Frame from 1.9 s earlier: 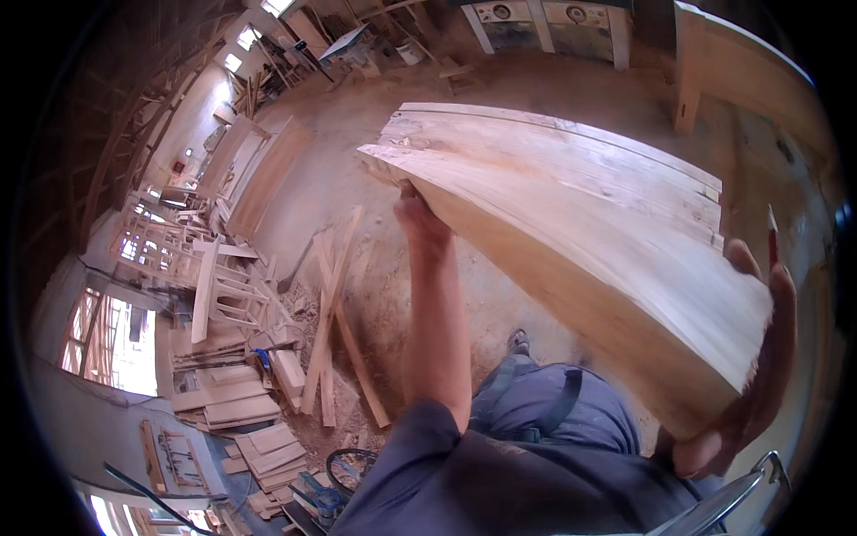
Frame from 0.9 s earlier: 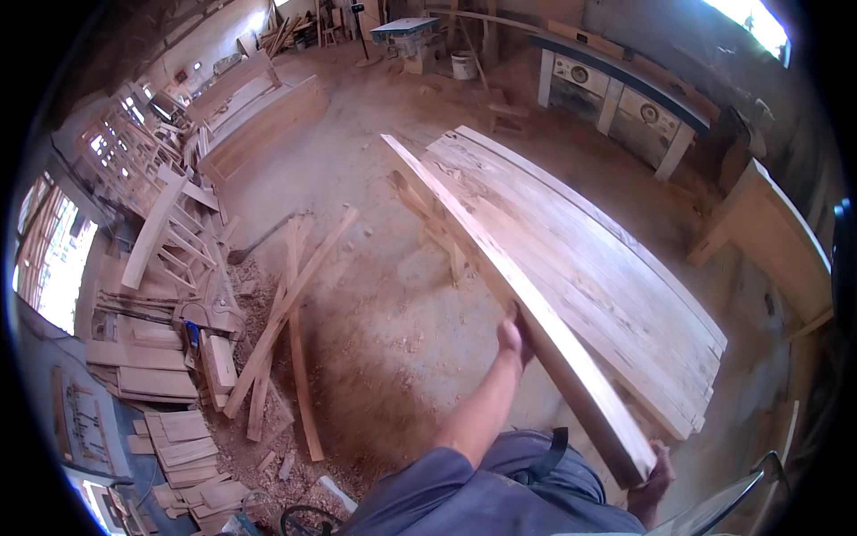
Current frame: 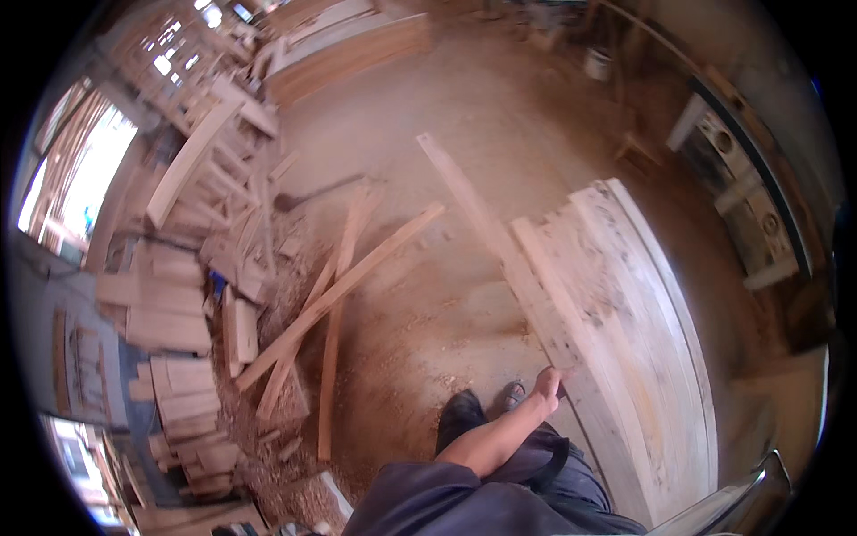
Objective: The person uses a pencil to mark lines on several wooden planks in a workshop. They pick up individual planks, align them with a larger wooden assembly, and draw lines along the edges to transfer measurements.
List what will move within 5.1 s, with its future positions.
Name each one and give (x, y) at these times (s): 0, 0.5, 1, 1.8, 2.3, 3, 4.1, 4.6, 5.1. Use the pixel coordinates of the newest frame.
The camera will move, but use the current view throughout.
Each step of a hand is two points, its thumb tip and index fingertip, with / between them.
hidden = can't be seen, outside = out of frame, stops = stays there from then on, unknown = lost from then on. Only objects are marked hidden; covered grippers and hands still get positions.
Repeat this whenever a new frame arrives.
long wooden plank: (536, 308) (419, 269) (372, 262) (338, 297) stops
left hand: (573, 369)/(575, 366) (467, 265)/(476, 266) (384, 253)/(388, 253) (375, 323)/(375, 330) (444, 324)/(436, 339) (475, 361)/(480, 376) (529, 357)/(542, 355) (540, 387)/(551, 379) (613, 436)/(618, 423)
right hand: (706, 472)/(705, 474) (712, 201)/(714, 206) (518, 103)/(523, 103) (456, 115)/(459, 117) (505, 174)/(507, 174) (421, 213)/(423, 209) (346, 399)/(348, 398) (408, 504)/(409, 505) (451, 527)/(453, 526)

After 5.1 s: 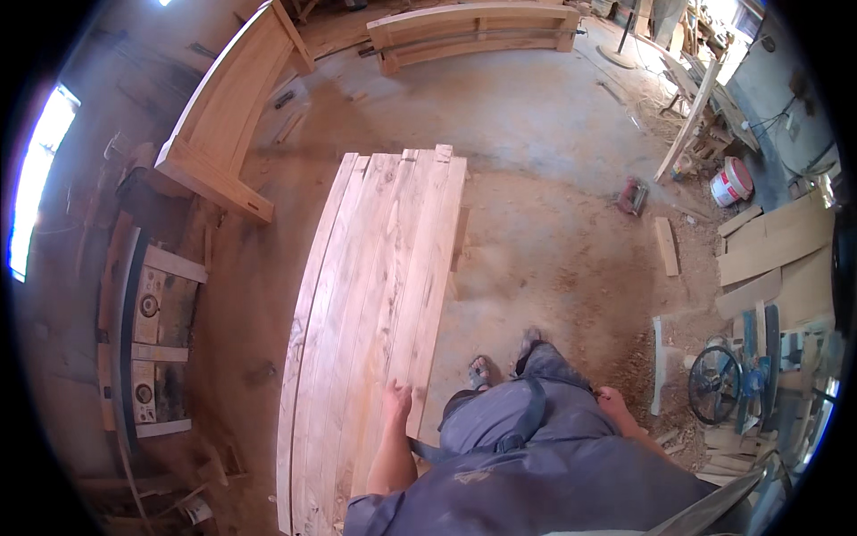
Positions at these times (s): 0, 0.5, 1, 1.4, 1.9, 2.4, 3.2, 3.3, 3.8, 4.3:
notched wooden beam: (687, 121) (687, 121) (687, 121) (687, 121) (687, 121) (687, 121) (686, 118) (690, 121) (712, 126) (726, 128)
left hand: (412, 384)/(398, 380) (441, 336)/(426, 325) (462, 226)/(460, 219) (498, 190)/(499, 190) (604, 89)/(597, 87) (667, 72)/(664, 77) (701, 100)/(700, 102) (703, 102)/(703, 104) (716, 107)/(722, 113) (728, 73)/(744, 86)
right hand: (600, 398)/(597, 394) (588, 332)/(588, 334) (617, 251)/(614, 254) (609, 248)/(605, 253) (633, 208)/(632, 213) (676, 141)/(674, 147) (624, 100)/(620, 103) (625, 97)/(621, 99) (634, 101)/(630, 103) (664, 110)/(666, 124)

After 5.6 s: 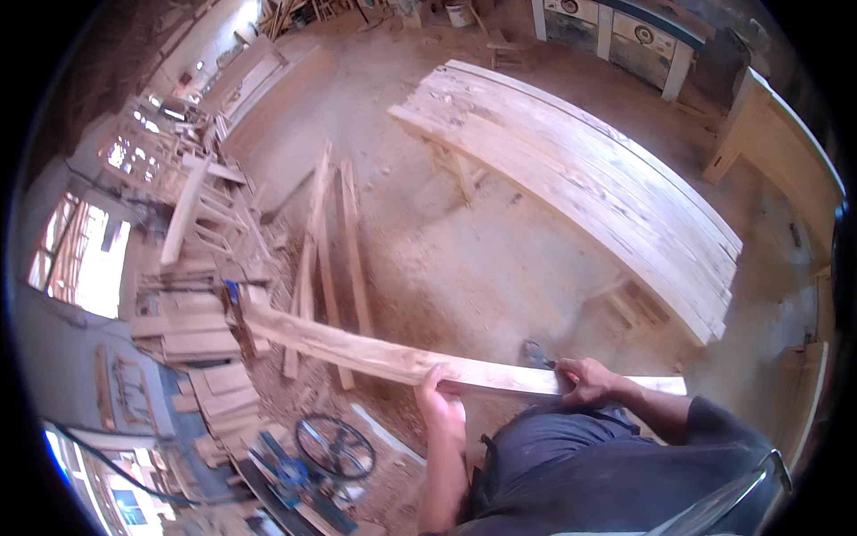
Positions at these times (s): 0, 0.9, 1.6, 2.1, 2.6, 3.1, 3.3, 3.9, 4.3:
red pencil: (569, 377) (444, 179) (403, 121) (401, 123) (400, 124) hidden hidden hidden hidden
notched wooden beam: (449, 374) (373, 165) (408, 102) (452, 100) (467, 100) (467, 100) (467, 100) (438, 99) (401, 92)
panel of side-by-side planks: (583, 181) (583, 181) (583, 181) (583, 181) (583, 181) (498, 138) (487, 126) stops
left hand: (429, 368)/(433, 361) (327, 149)/(346, 150) (403, 70)/(416, 77) (435, 78)/(438, 84) (471, 68)/(475, 74) (453, 77)/(467, 78) (464, 76)/(478, 78) (491, 59)/(493, 62) (452, 53)/(454, 59)
right hand: (565, 401)/(562, 380) (430, 175)/(448, 181) (393, 117)/(408, 125) (405, 114)/(410, 125) (400, 120)/(402, 120) (399, 133)/(396, 142) (395, 139)/(391, 153) (387, 136)/(388, 146) (366, 121)/(367, 130)

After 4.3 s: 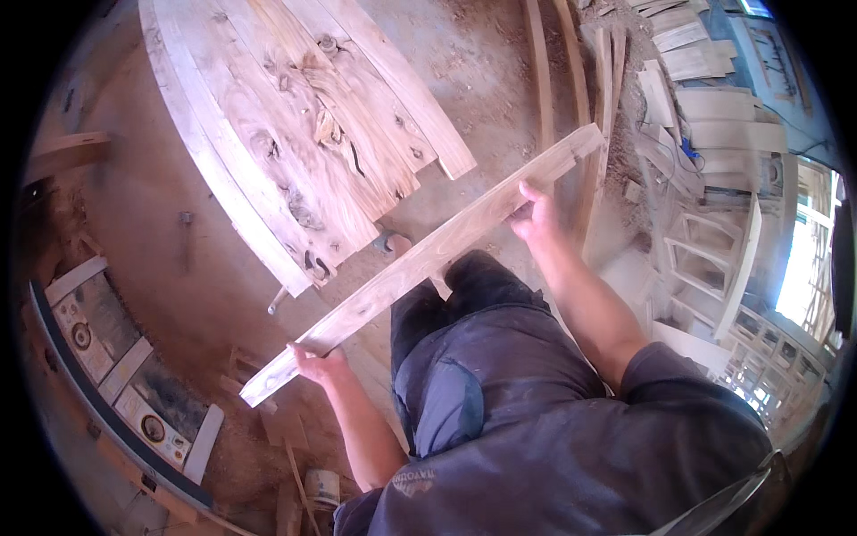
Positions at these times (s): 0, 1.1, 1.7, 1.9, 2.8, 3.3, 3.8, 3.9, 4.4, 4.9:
notched wooden beam: (428, 257) (411, 236) (409, 230) (410, 226) (421, 225) (470, 226) (509, 141) (513, 118) outside outside
panel of side-by-side planks: (288, 80) (288, 80) (281, 97) (282, 92) (217, 76) stops
left hand: (289, 341)/(293, 330) (313, 312)/(322, 294) (301, 301)/(315, 290) (302, 297)/(315, 286) (300, 307)/(313, 298) (332, 325)/(330, 306) (373, 260)/(366, 232) (384, 231)/(376, 205) outside/(349, 10) outside
right hand: (521, 181)/(519, 177) (495, 164)/(495, 159) (494, 161)/(493, 157) (493, 158)/(491, 155) (495, 166)/(493, 162) (568, 177)/(549, 168) (599, 94)/(577, 84) (594, 73)/(570, 66) outside outside

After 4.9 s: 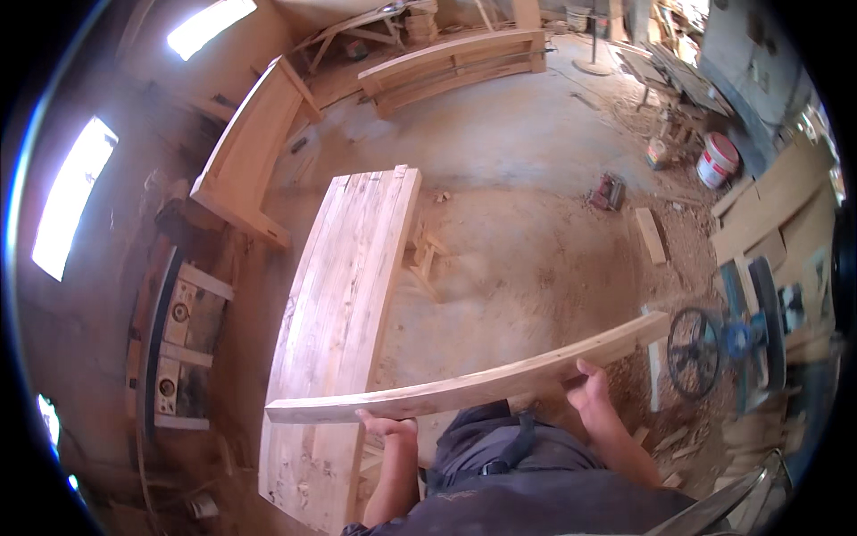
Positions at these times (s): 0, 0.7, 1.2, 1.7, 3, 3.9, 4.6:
notched wooden beam: (479, 389) (471, 208) (449, 147) (416, 148) (389, 175) (381, 179) (379, 192)
panel of side-by-side planks: (332, 328) (332, 328) (332, 328) (332, 328) (376, 246) (368, 252) (362, 257)
left hand: (357, 414)/(368, 396) (399, 269)/(406, 268) (431, 198)/(434, 199) (457, 183)/(454, 184) (436, 171)/(432, 180) (441, 176)/(436, 187) (435, 182)/(438, 189)
right hand: (577, 363)/(570, 351) (521, 155)/(519, 161) (450, 117)/(449, 124) (392, 134)/(393, 138) (354, 180)/(356, 183) stops

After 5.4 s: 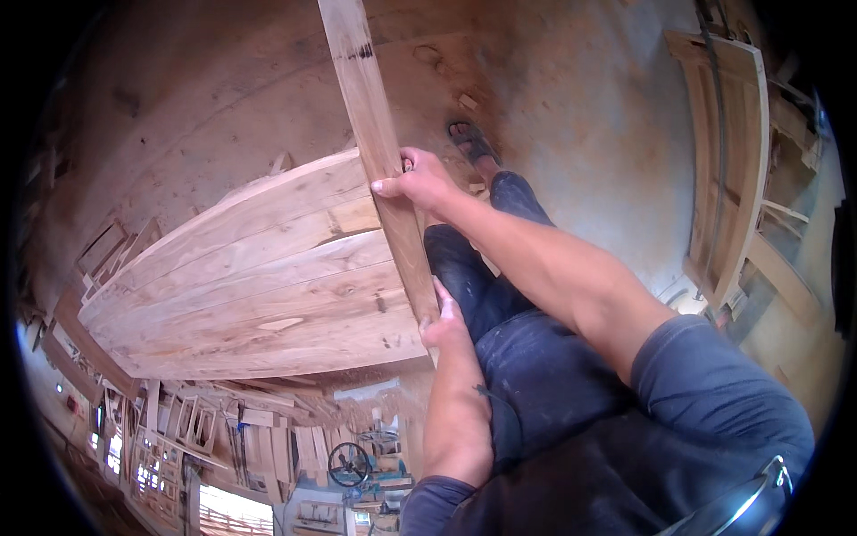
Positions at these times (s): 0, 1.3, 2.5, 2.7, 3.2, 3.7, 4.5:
red pencil: hidden (436, 192) hidden hidden (419, 187) (469, 258) (544, 375)
notched wooden beam: (394, 201) (397, 201) (419, 223) (419, 220) (415, 216) (431, 208) (482, 356)
left hand: (422, 314)/(423, 298) (418, 314)/(420, 293) (426, 308)/(421, 292) (426, 305)/(421, 289) (425, 305)/(418, 290) (439, 316)/(437, 293) (435, 385)/(439, 364)
right hand: (375, 187)/(390, 164) (414, 186)/(406, 200) (423, 175)/(412, 192) (417, 172)/(404, 183) (419, 165)/(403, 188) (428, 211)/(417, 196) (533, 364)/(545, 367)

